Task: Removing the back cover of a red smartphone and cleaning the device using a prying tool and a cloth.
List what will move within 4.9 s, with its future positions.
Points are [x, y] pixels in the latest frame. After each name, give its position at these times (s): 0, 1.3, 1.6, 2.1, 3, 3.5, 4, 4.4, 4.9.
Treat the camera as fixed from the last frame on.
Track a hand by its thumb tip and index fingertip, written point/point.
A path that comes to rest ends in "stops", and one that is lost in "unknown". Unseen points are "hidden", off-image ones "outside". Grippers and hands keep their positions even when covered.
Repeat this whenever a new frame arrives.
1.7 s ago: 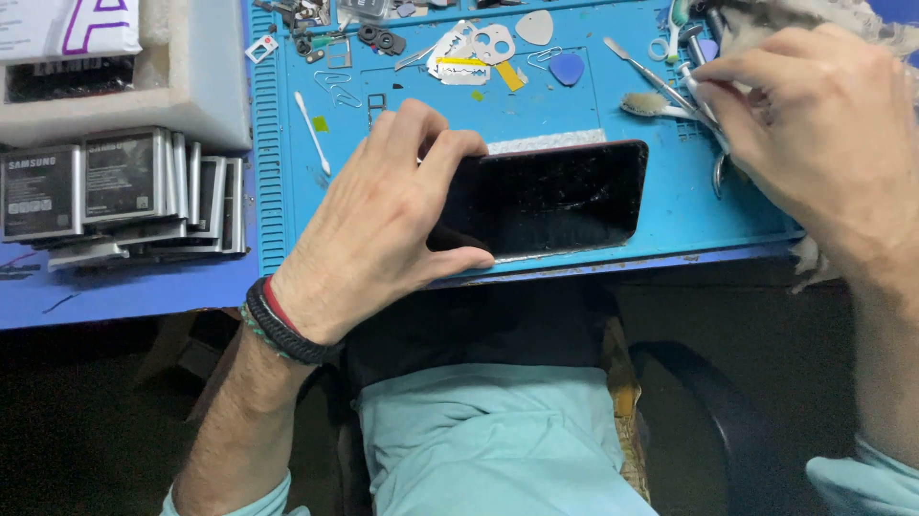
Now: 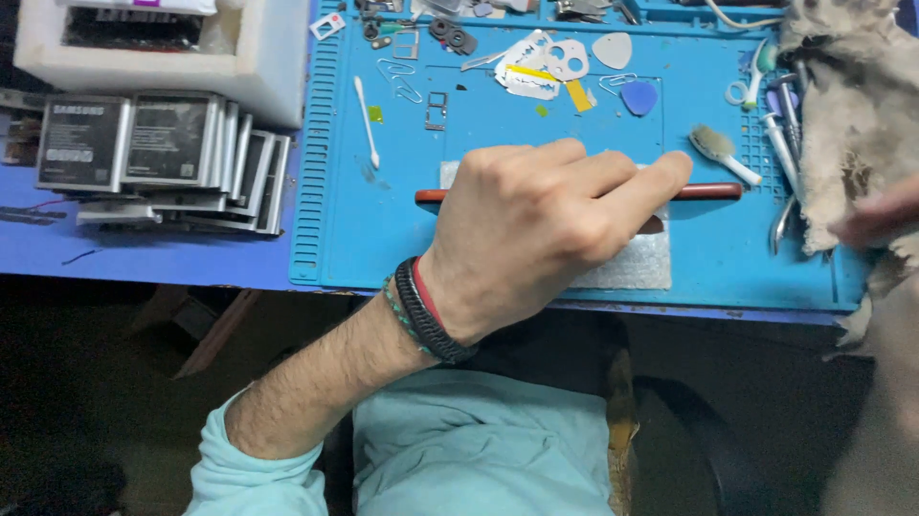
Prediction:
red smartphone: [579, 193] [520, 189] [523, 186] [531, 188] [533, 181] [537, 176] [528, 180] stops
metal prying tool: hidden [756, 259] [744, 254] [721, 248] [706, 236] [679, 230] [711, 285] [686, 324] [725, 340]
left hand: [644, 162]/[646, 192] [546, 196]/[528, 176] [549, 195]/[529, 173] [552, 198]/[527, 174] [547, 187]/[528, 172] [543, 187]/[527, 167] [541, 190]/[525, 168] [537, 191]/[520, 167] [545, 195]/[519, 171]
right hand: [886, 244]/[857, 211] [845, 265]/[786, 251] [813, 255]/[776, 244] [789, 249]/[746, 243] [772, 255]/[749, 231] [732, 287]/[684, 231] [690, 286]/[652, 240] [637, 245]/[623, 223] [665, 257]/[625, 221]

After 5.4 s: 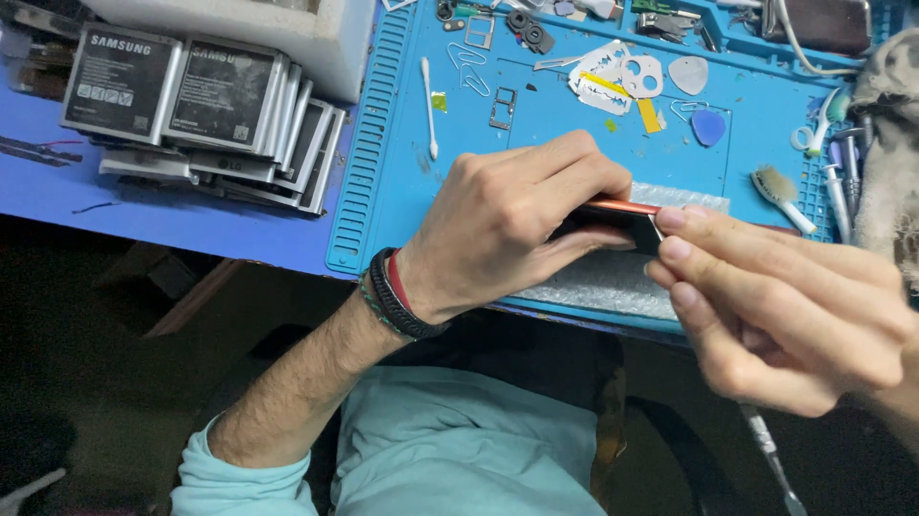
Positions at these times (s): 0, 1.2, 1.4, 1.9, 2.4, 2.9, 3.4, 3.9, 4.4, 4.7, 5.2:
red smartphone: [617, 212] [621, 226] [618, 227] [608, 222] [603, 213] [608, 229] [648, 234] [665, 289] [667, 290] [669, 290] [681, 259]
metal prying tool: [740, 387] [780, 400] [815, 397] [724, 400] [744, 387] [764, 399] [787, 451] [830, 176] [848, 182] [767, 195] [767, 195]
left hand: [637, 223]/[614, 200] [634, 231]/[608, 214] [628, 226]/[604, 213] [634, 219]/[603, 211] [615, 229]/[612, 189] [594, 247]/[572, 208] [601, 250]/[582, 212] [577, 267]/[583, 257] [585, 272]/[588, 265] [571, 264]/[588, 266] [612, 268]/[586, 239]
right hand: [683, 271]/[680, 254] [686, 311]/[683, 288] [726, 336]/[685, 268] [655, 292]/[632, 257] [641, 287]/[628, 242] [652, 299]/[644, 267] [690, 361]/[651, 306] outside/[886, 218] [868, 242]/[888, 185] [845, 186]/[867, 177] [834, 157]/[852, 136]

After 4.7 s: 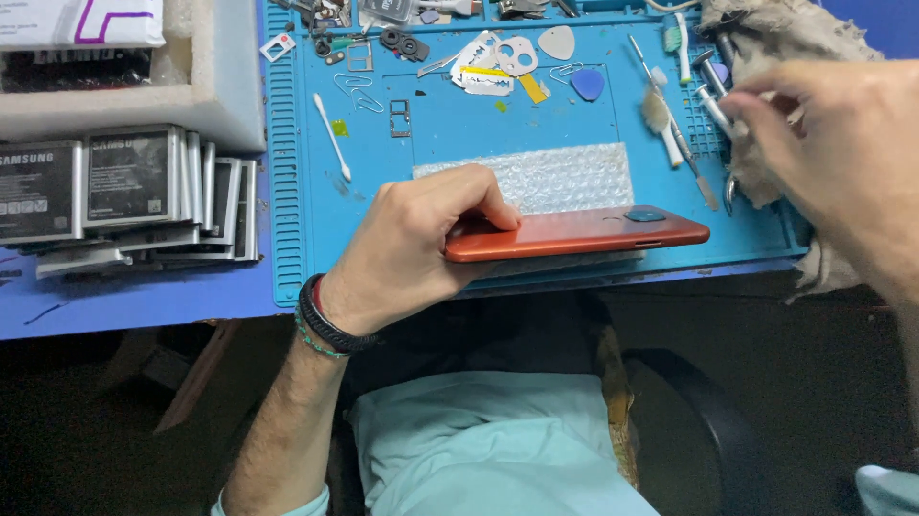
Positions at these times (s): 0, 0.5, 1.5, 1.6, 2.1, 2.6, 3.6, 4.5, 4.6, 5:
red smartphone: [577, 234] [575, 203] [460, 122] [465, 134] [479, 122] [479, 80] [531, 10] outside outside outside
purple plastic pick: [719, 72] [713, 68] [616, 78] [572, 74] [534, 73] [549, 85] [634, 75] [599, 18] [603, 10] [629, 10]
left hand: [490, 237]/[500, 233] [522, 229]/[492, 210] [371, 93]/[361, 66] [360, 98]/[360, 64] [417, 63]/[409, 39] [436, 0]/[435, 35] outside/[542, 1] outside outside outside
right hand: [722, 100]/[737, 87] [719, 78]/[727, 55] [595, 67]/outside [545, 80]/[601, 31] [530, 96]/[575, 71] [566, 106]/[578, 78] [603, 105]/[656, 72] [586, 28]/[628, 28] [589, 32]/[634, 21] [614, 26]/[666, 31]

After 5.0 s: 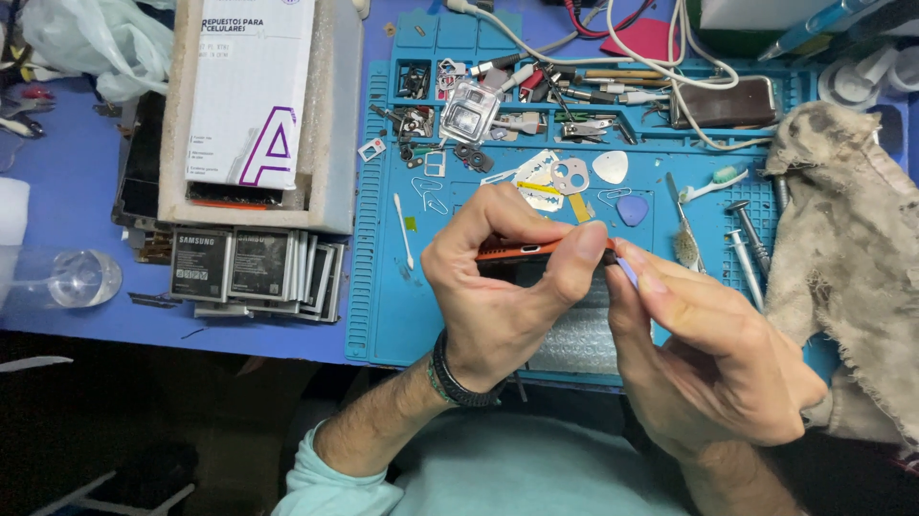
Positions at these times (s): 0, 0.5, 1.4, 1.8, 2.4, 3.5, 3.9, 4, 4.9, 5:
red smartphone: [543, 257] [578, 282] [602, 304] [610, 346] [608, 287] [646, 288] [660, 288] [665, 289] [656, 290] [654, 282]
purple plastic pick: [627, 269] [678, 295] [702, 312] [704, 355] [701, 302] [701, 309] [769, 319] [767, 324] [724, 314] [730, 309]
left hand: [593, 234]/[554, 249] [591, 265]/[579, 285] [627, 276]/[604, 310] [651, 296]/[603, 331] [616, 240]/[577, 286] [668, 319]/[627, 326] [681, 271]/[648, 272] [684, 268]/[647, 272] [630, 298]/[647, 263] [602, 302]/[623, 261]
right hand: [618, 270]/[652, 297] [657, 295]/[703, 318] [684, 298]/[728, 338] [702, 336]/[720, 363] [685, 298]/[733, 312] [687, 336]/[703, 324] [761, 305]/[789, 329] [756, 310]/[793, 337] [746, 318]/[741, 318] [751, 308]/[746, 311]

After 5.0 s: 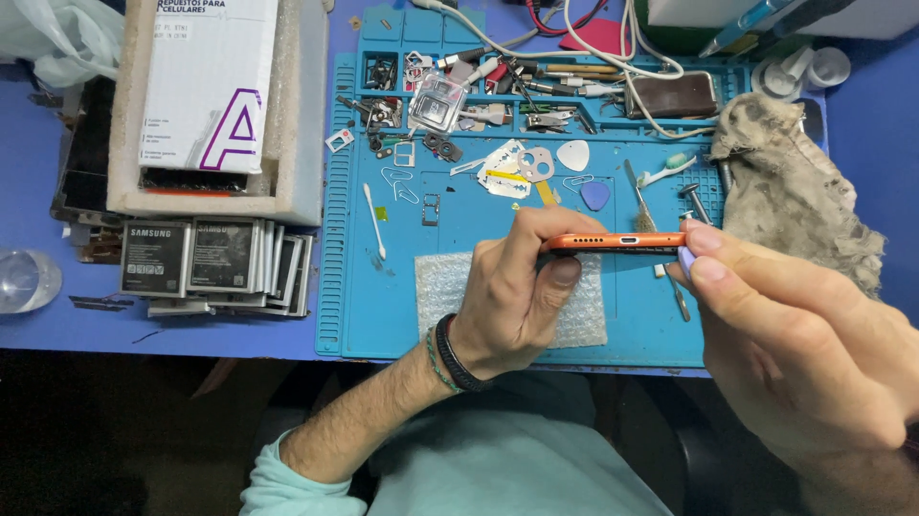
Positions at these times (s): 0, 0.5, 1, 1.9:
red smartphone: [617, 244] [574, 251] [498, 275] [474, 280]
purple plastic pick: [686, 262] [649, 264] [619, 273] [594, 277]
left hand: [571, 263]/[588, 228] [589, 256]/[584, 227] [585, 241]/[559, 266] [552, 246]/[529, 275]
right hand: [704, 261]/[701, 262] [639, 262]/[670, 270] [607, 277]/[638, 285] [582, 282]/[611, 286]

